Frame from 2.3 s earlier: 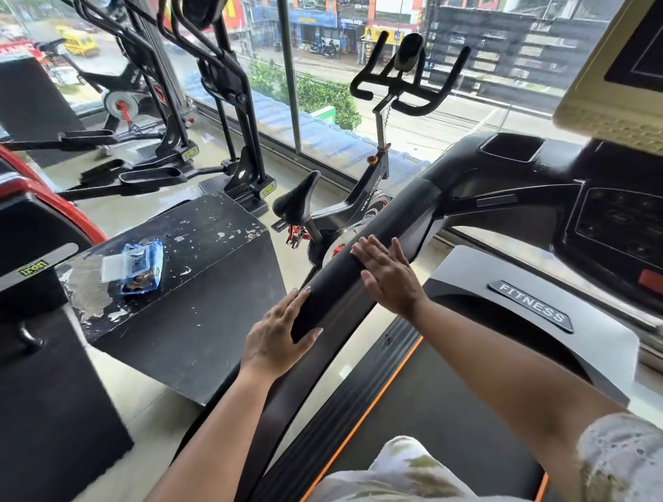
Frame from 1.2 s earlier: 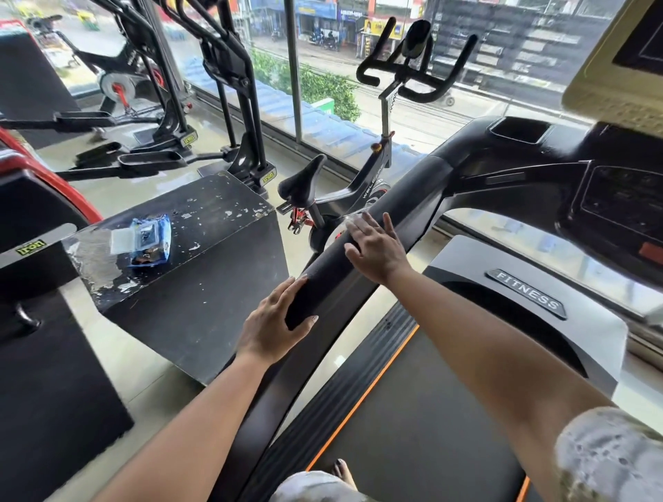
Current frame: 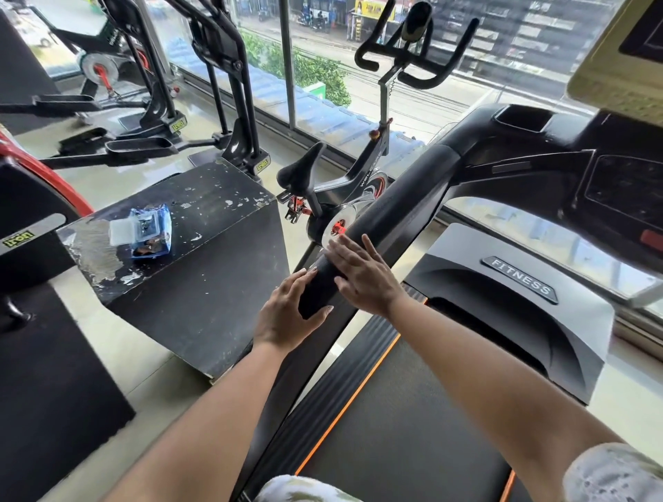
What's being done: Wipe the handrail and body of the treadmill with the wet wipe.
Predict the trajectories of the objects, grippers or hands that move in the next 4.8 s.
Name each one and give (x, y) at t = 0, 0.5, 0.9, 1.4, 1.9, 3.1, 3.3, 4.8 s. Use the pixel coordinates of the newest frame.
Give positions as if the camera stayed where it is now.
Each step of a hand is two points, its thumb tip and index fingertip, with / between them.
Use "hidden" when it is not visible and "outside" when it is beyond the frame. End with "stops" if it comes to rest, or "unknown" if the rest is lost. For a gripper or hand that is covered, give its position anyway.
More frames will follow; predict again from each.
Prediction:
left hand: (329, 307)/(313, 271) (329, 309)/(311, 276) (303, 335)/(294, 288) (281, 358)/(276, 307) (287, 356)/(274, 310) (256, 413)/(237, 357) (255, 417)/(233, 361) (238, 449)/(216, 394)
right hand: (342, 275)/(332, 247) (324, 281)/(316, 255) (308, 276)/(306, 252) (315, 291)/(316, 259) (293, 307)/(296, 274) (289, 342)/(283, 306) (262, 348)/(270, 310) (235, 432)/(223, 384)

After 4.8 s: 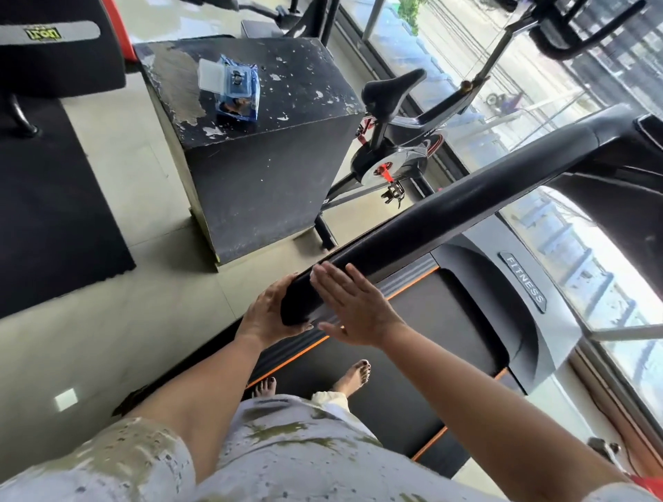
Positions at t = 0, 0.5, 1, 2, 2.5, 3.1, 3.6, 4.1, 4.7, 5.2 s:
white wet wipe: (315, 279) (296, 296) (280, 314) (274, 321) (273, 326) (431, 201) (547, 189) (639, 186) (644, 169) outside
left hand: (308, 327)/(294, 275) (286, 339)/(270, 289) (282, 343)/(268, 291) (263, 349)/(254, 301) (262, 345)/(254, 303) (347, 202)/(346, 170) (501, 165)/(513, 142) (600, 175)/(605, 155) (592, 156)/(613, 132) (590, 152)/(613, 131)
right hand: (326, 312)/(325, 268) (308, 329)/(304, 288) (304, 334)/(291, 299) (290, 324)/(276, 310) (297, 328)/(278, 318) (444, 204)/(432, 193) (570, 185)/(554, 176) (650, 187)/(639, 181) (655, 171)/(640, 170) (624, 168)/(614, 172)

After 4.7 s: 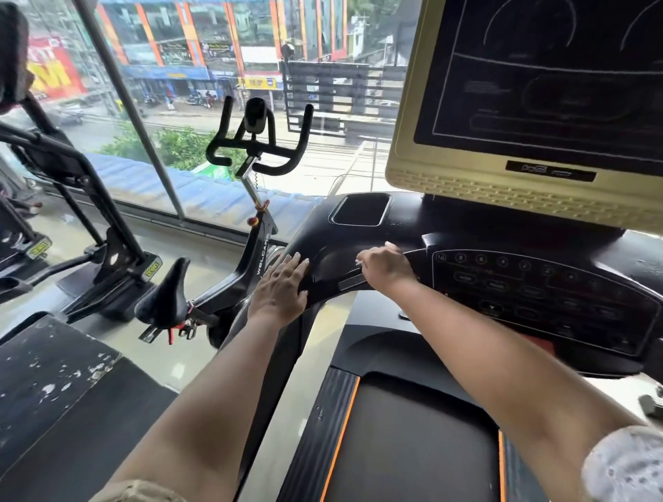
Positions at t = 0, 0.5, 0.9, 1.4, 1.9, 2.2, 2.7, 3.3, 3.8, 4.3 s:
white wet wipe: (359, 262) (381, 254) (400, 247) (426, 238) (388, 252) (391, 254) (314, 274) (313, 286) (319, 309) (387, 287)
right hand: (366, 260)/(361, 262) (338, 280)/(344, 278) (318, 285)/(328, 283) (396, 260)/(408, 264) (367, 295)/(384, 262) (372, 295)/(392, 262) (324, 313)/(323, 275) (330, 304)/(318, 294) (324, 305)/(326, 298) (393, 288)/(402, 282)

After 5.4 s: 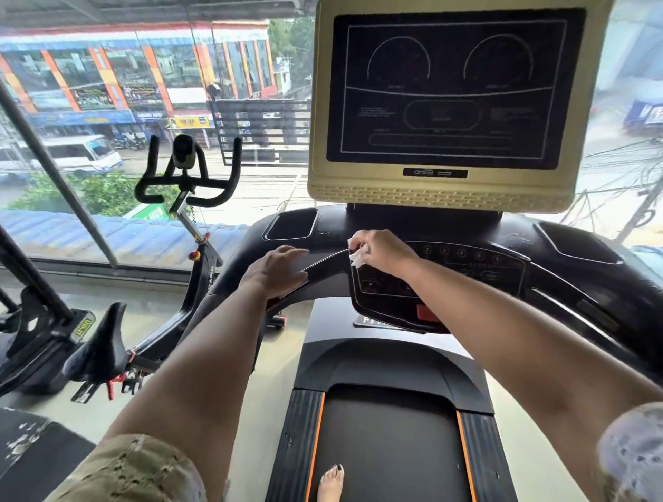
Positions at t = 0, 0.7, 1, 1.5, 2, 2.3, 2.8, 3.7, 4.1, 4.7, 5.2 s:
white wet wipe: (358, 256) (471, 234) (538, 236) (641, 270) outside (655, 270) (626, 262) hidden hidden hidden outside
left hand: (310, 274)/(308, 253) (445, 233)/(453, 214) (499, 232)/(512, 214) (554, 254)/(570, 243) (590, 273)/(612, 258) (593, 278)/(614, 253) (581, 283)/(616, 256) (588, 283)/(617, 258) (588, 282)/(617, 257) (607, 289)/(620, 245) (612, 286)/(636, 255)
right hand: (366, 256)/(353, 252) (486, 235)/(474, 229) (552, 238)/(536, 232) (659, 276)/(653, 266) outside (661, 275)/(652, 266) (618, 272)/(634, 262) (638, 261)/(618, 252) (599, 237)/(593, 230) (635, 276)/outside (647, 291)/outside

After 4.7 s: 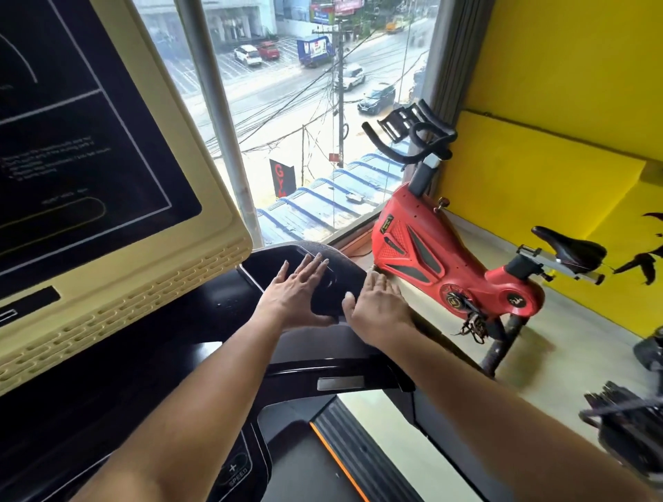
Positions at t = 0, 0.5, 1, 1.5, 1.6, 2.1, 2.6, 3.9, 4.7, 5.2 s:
white wet wipe: hidden (394, 286) (394, 294) (392, 317) (389, 313) (383, 308) (340, 277) hidden hidden hidden
left hand: (337, 318)/(324, 255) (338, 319)/(340, 262) (338, 319)/(339, 262) (339, 320)/(339, 263) (339, 320)/(340, 263) (338, 320)/(340, 263) (340, 319)/(335, 258) (363, 331)/(371, 279) (429, 355)/(443, 320) (439, 359)/(445, 324)
right hand: (349, 295)/(375, 271) (364, 307)/(398, 282) (371, 320)/(406, 290) (405, 323)/(395, 313) (406, 312)/(396, 305) (387, 331)/(389, 315) (340, 299)/(351, 270) (404, 331)/(434, 312) (421, 380)/(447, 352) (463, 405)/(491, 378)

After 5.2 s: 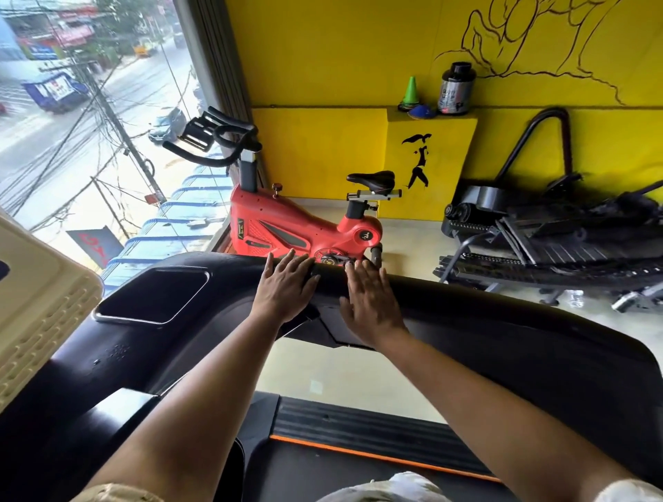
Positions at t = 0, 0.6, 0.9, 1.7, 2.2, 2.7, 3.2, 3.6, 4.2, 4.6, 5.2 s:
white wet wipe: hidden (392, 281) (391, 279) (450, 291) (467, 293) (478, 291) (503, 295) (518, 304) hidden hidden hidden
left hand: (319, 275)/(313, 255) (365, 286)/(358, 262) (378, 287)/(371, 263) (395, 290)/(387, 267) (414, 293)/(402, 269) (418, 294)/(410, 274) (450, 299)/(434, 277) (472, 303)/(450, 281) (521, 316)/(494, 290) (554, 322)/(524, 294) (597, 343)/(588, 311)
right hand: (349, 294)/(357, 269) (387, 290)/(400, 276) (383, 306)/(391, 284) (424, 312)/(444, 300) (439, 311)/(454, 299) (453, 324)/(463, 299) (484, 318)/(492, 299) (504, 331)/(511, 309) (553, 327)/(554, 308) (587, 334)/(577, 313) (644, 346)/(631, 330)

